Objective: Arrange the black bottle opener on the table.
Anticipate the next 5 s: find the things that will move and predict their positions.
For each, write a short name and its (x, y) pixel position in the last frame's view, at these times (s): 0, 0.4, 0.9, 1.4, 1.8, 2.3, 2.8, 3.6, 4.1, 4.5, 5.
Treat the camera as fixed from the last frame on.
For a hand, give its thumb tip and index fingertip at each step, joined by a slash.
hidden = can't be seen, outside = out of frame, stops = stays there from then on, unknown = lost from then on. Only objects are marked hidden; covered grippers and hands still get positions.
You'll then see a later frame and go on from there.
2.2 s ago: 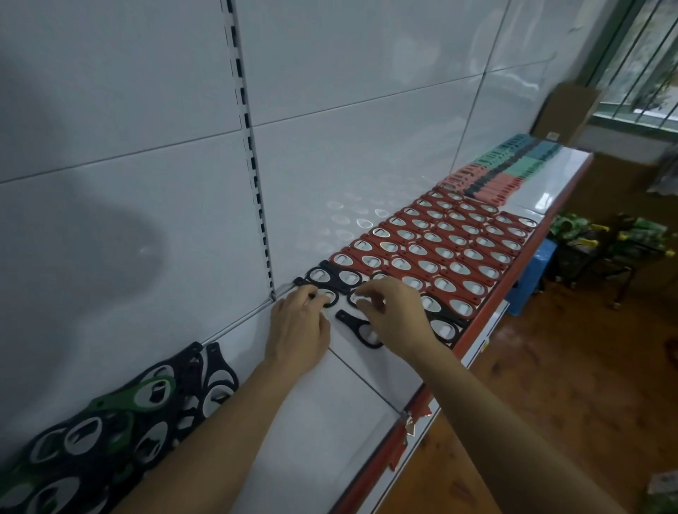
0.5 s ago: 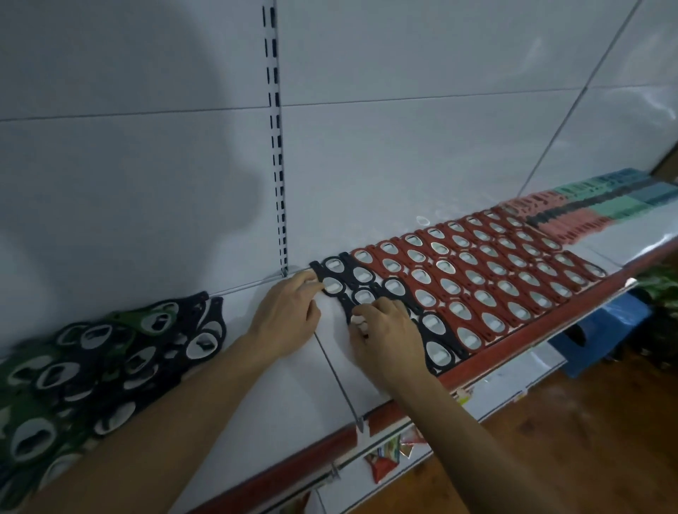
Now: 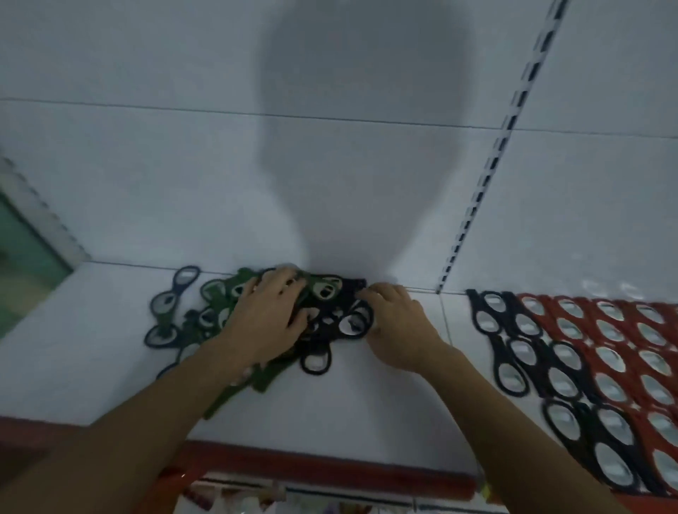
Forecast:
bunch of black bottle openers: (339, 316) (339, 316) (338, 316) (352, 309) (347, 299) (326, 298) (326, 288) (323, 286) (282, 284) (269, 278) (257, 259)
left hand: (305, 310)/(301, 287) (288, 305)/(290, 285) (323, 325)/(320, 298) (323, 311)/(313, 308) (331, 306)/(321, 310) (312, 309)/(333, 288) (336, 283)/(344, 276) (321, 272)/(337, 271) (287, 269)/(298, 267) (278, 272)/(281, 265) (258, 269)/(263, 261)
right hand: (373, 328)/(358, 291) (357, 330)/(351, 288) (334, 336)/(344, 291) (373, 318)/(370, 295) (367, 293)/(358, 291) (402, 262)/(394, 247) (364, 267)/(357, 258) (339, 285)/(330, 282) (305, 321)/(335, 307) (321, 311)/(335, 298) (285, 331)/(311, 315)

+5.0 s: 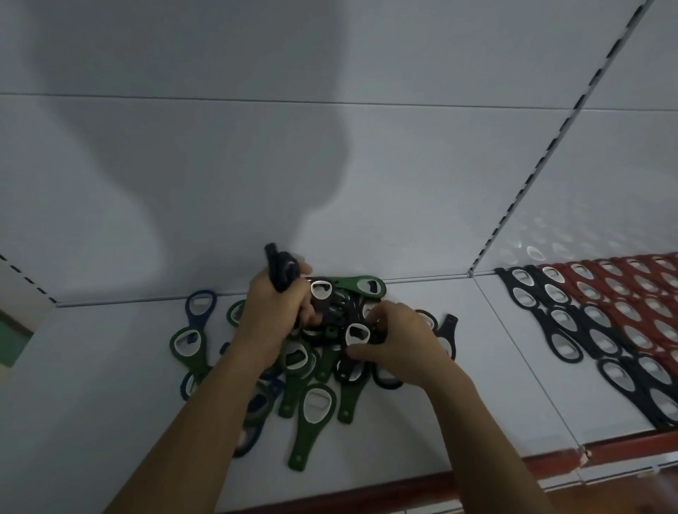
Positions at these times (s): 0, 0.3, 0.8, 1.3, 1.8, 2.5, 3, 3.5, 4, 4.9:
bunch of black bottle openers: (283, 270) (333, 303) (341, 315) (357, 287) (325, 322) (317, 310) (339, 292) (374, 300) (401, 318) (351, 290)
left hand: (307, 285)/(312, 275) (372, 333)/(361, 305) (333, 330)/(347, 303) (368, 302)/(367, 271) (352, 297)/(337, 291) (343, 288)/(328, 275) (361, 286)/(355, 275) (404, 286)/(397, 277) (434, 321)/(433, 306) (374, 288)/(365, 262)
right hand: (347, 347)/(368, 323) (369, 301)/(368, 296) (402, 351)/(366, 325) (400, 356)/(386, 344) (412, 311)/(415, 317) (404, 384)/(405, 375) (380, 323)/(379, 331) (452, 335)/(427, 322) (437, 289)/(440, 284) (369, 306)/(379, 315)

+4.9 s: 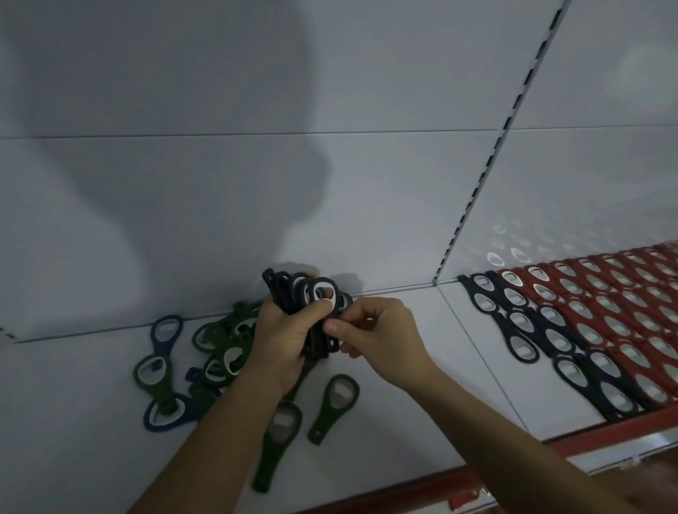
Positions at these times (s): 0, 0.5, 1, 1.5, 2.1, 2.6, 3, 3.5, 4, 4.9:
bunch of black bottle openers: (310, 307) (263, 317) (373, 294) (499, 311) (504, 319) (494, 321) (494, 321) (480, 305) (439, 293) (444, 308)
black bottle opener: hidden (337, 326) (416, 321) (581, 376) (555, 384) (563, 385) (562, 384) (577, 402) stops
black bottle opener: hidden hidden hidden hidden hidden hidden hidden (498, 298) (465, 303) (457, 293)
left hand: (333, 304)/(324, 279) (282, 307)/(284, 294) (392, 295)/(395, 281) (520, 322)/(515, 309) (522, 340)/(520, 328) (518, 335)/(504, 331) (515, 335)/(501, 331) (508, 307)/(509, 301) (456, 288)/(463, 276) (471, 303)/(473, 296)
right hand: (328, 322)/(338, 330) (325, 338)/(331, 314) (443, 315)/(431, 314) (602, 380)/(606, 371) (559, 390)/(560, 376) (575, 391)/(573, 382) (568, 390)/(573, 381) (499, 324)/(508, 317) (470, 308)/(465, 318) (464, 322)/(479, 312)

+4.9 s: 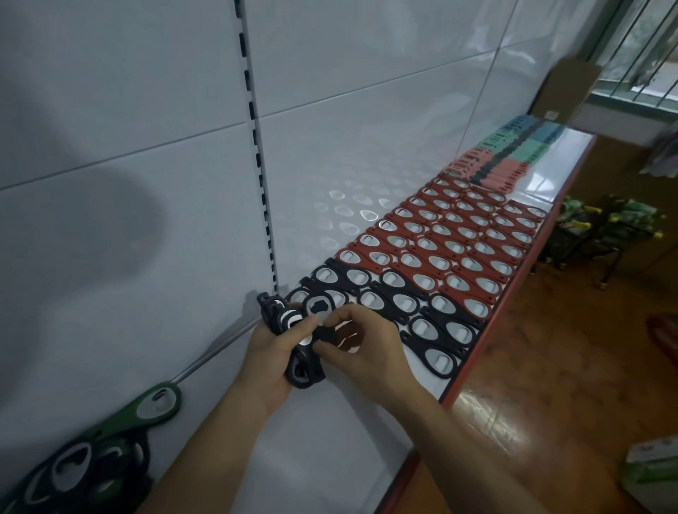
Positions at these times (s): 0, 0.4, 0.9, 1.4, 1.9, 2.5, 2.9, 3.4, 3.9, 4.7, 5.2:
bunch of black bottle openers: (293, 337) (316, 328) (320, 329) (321, 328) (319, 347) (350, 374) (371, 362) (368, 361) (368, 360) (324, 367) (267, 373)
black bottle opener: (323, 321) (368, 337) (362, 343) (357, 332) hidden hidden hidden hidden hidden hidden hidden
black bottle opener: hidden hidden hidden hidden (343, 345) (412, 336) (408, 368) (411, 363) (408, 355) hidden hidden
black bottle opener: hidden hidden hidden hidden hidden hidden hidden hidden hidden (341, 379) (323, 337)
left hand: (317, 319)/(317, 306) (313, 348)/(321, 308) (315, 351)/(322, 311) (313, 350)/(321, 316) (347, 335)/(342, 312) (364, 350)/(368, 340) (368, 373)/(371, 348) (365, 376)/(373, 336) (367, 374)/(373, 343) (355, 353)/(356, 341) (290, 336)/(283, 340)
right hand: (317, 345)/(328, 327) (374, 340)/(373, 327) (379, 354)/(369, 349) (378, 342)/(364, 335) (342, 366)/(362, 343) (424, 361)/(418, 347) (432, 387)/(413, 376) (440, 385)/(419, 372) (402, 379)/(389, 353) (339, 399)/(363, 373) (350, 341)/(347, 328)

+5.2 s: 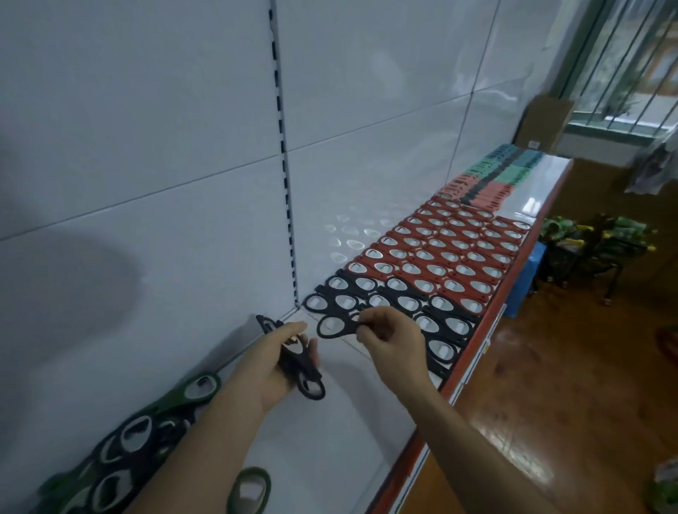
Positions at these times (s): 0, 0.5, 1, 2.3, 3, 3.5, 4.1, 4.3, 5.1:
bunch of black bottle openers: (293, 357) (276, 348) (281, 345) (301, 320) (322, 337) (320, 334) (319, 337) (304, 322) (363, 346)
black bottle opener: (340, 325) (316, 356) (315, 328) (321, 321) stops
black bottle opener: hidden hidden hidden (367, 335) (361, 383) (359, 349) (358, 346) (366, 347) (369, 348)
left hand: (312, 325)/(306, 330) (289, 326)/(295, 321) (289, 328)/(292, 322) (300, 339)/(315, 319) (307, 353)/(323, 322) (305, 350)/(320, 320) (304, 350)/(321, 320) (308, 337)/(318, 317) (359, 349)/(362, 335)
right hand: (363, 330)/(360, 318) (320, 316)/(325, 309) (325, 336)/(327, 347) (373, 335)/(373, 331) (353, 403)/(352, 353) (366, 362)/(357, 360) (373, 352)/(360, 343) (365, 353)/(363, 339) (426, 352)/(415, 341)

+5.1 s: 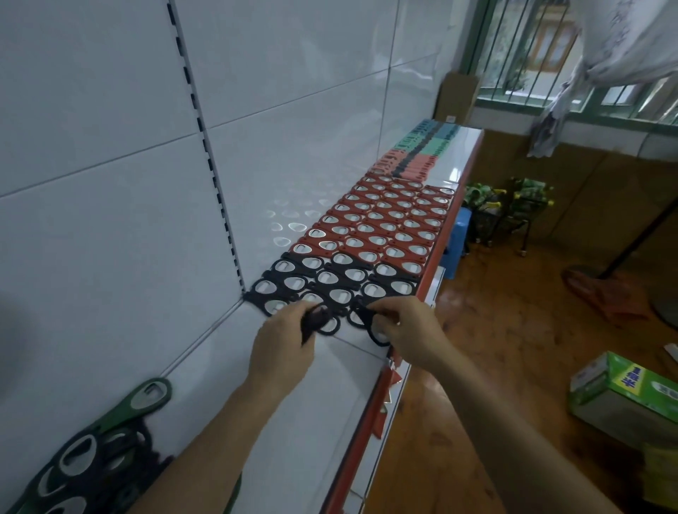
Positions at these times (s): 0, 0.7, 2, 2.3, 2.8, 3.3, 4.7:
bunch of black bottle openers: (317, 320) (328, 341) (208, 319) (195, 327) (207, 325) (214, 324) (276, 356)
black bottle opener: (370, 320) (369, 342) (381, 338) stops
black bottle opener: hidden hidden (278, 323) (255, 325) (250, 319) (249, 314) (242, 313)
left hand: (313, 323)/(315, 310) (316, 350)/(326, 322) (238, 320)/(240, 303) (207, 332)/(211, 327) (216, 329)/(221, 338) (220, 332)/(228, 332) (262, 360)/(266, 317)
right hand: (376, 314)/(365, 307) (365, 341)/(364, 330) (293, 343)/(294, 339) (271, 333)/(265, 330) (271, 328)/(261, 329) (268, 320)/(260, 322) (321, 338)/(310, 336)

